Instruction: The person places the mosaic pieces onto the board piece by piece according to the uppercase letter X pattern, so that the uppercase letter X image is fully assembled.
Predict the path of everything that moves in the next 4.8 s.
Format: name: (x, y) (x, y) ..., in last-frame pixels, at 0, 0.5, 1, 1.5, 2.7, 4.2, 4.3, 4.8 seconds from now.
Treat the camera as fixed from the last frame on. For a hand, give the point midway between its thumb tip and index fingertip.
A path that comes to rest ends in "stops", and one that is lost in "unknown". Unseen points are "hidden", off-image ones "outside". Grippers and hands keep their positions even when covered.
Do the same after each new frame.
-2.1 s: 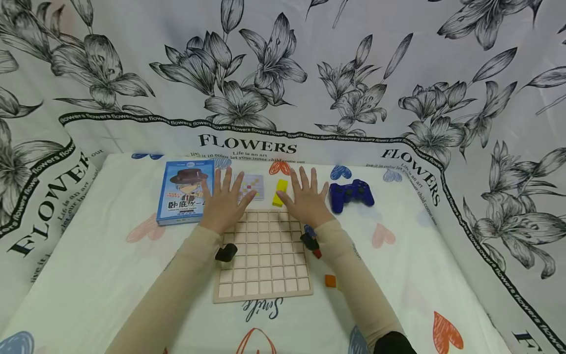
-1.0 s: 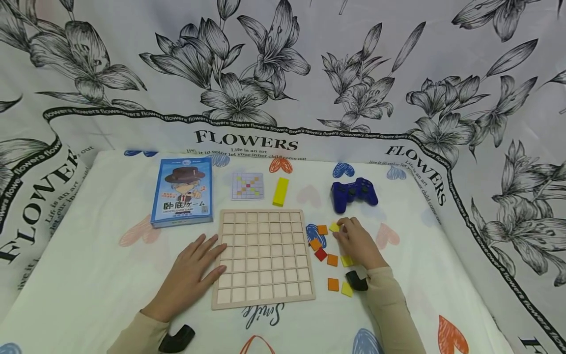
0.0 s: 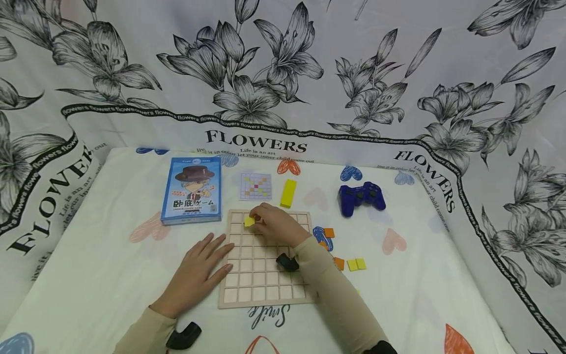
yellow square tile: (361, 264) (361, 264) (361, 264) hidden (359, 258) (292, 228) stops
right hand: (244, 224) (241, 230) (241, 230) (286, 229) (354, 263) (287, 232) stops

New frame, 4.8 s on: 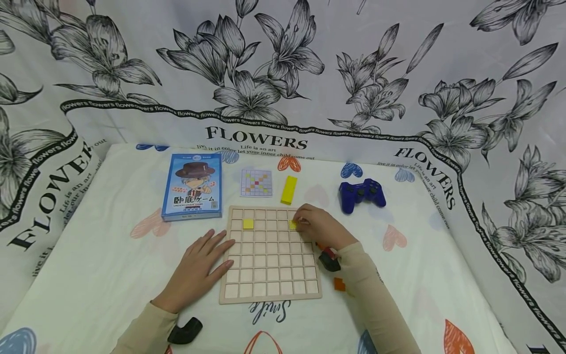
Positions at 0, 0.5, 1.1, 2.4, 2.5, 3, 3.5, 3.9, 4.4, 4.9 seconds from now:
orange square tile: (330, 229) (330, 229) (329, 228) (259, 235) stops
yellow square tile: (353, 262) (353, 262) (353, 262) (353, 262) (353, 262) (353, 262) (353, 262) (353, 262) (354, 261) (344, 246)
right hand: (289, 226) (329, 229) (325, 233) (254, 239) (254, 239) (254, 239) (304, 243) (348, 264) (350, 265) (339, 254)

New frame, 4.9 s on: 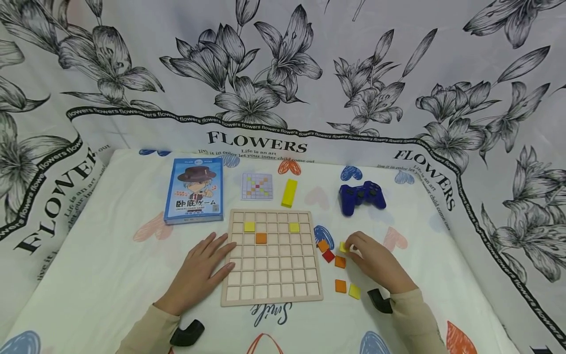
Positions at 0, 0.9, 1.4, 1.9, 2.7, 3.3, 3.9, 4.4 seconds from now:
yellow square tile: (344, 247) (283, 237) stops
yellow square tile: (355, 291) hidden hidden hidden (354, 290) (342, 260) (282, 244) (272, 250)
right hand: (340, 255) (278, 239) (277, 241) (291, 239) (349, 295) (339, 267) (278, 250) (267, 254)

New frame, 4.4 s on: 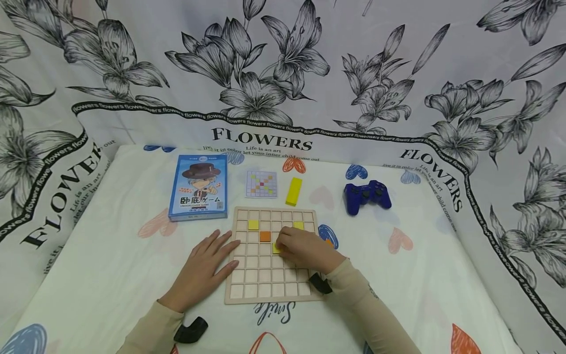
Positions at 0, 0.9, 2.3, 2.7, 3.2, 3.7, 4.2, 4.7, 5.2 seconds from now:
orange square tile: hidden hidden (339, 256) (300, 252) (264, 261) stops
right hand: (271, 252) (293, 249) (336, 263) (296, 258) (259, 265) (258, 266) (256, 266) (287, 260) (329, 263)

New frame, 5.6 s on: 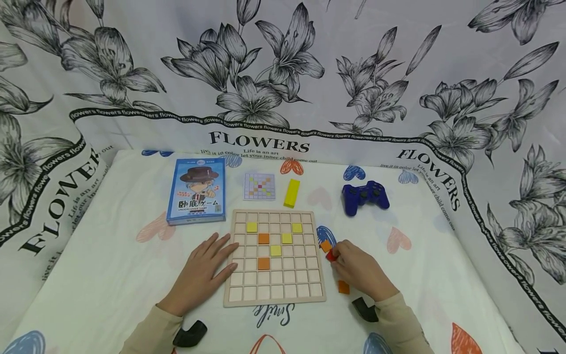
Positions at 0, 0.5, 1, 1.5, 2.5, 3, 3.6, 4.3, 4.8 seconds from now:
red square tile: (331, 256) (303, 265) (288, 262) stops
orange square tile: (325, 246) (325, 246) (325, 246) (325, 246) (325, 245) (322, 242) (278, 258) (249, 279) (248, 279)
right hand: (328, 263) (300, 271) (284, 268) (283, 268) (321, 248) (318, 248) (273, 263) (244, 282) (243, 282)

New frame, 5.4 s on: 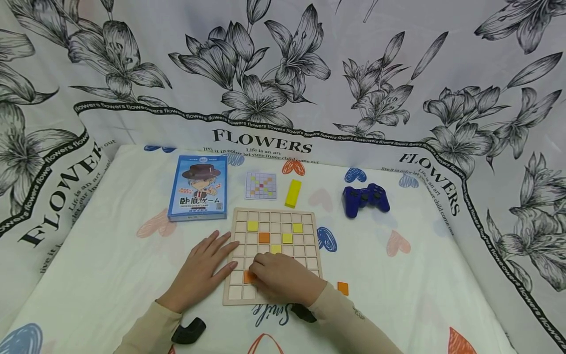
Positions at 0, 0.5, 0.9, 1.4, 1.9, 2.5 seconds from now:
orange square tile: (343, 288) (343, 288) (343, 288) (343, 287) (317, 278) (300, 277)
right hand: (246, 280) (304, 271) (331, 288) (336, 292) (312, 284) (294, 283)

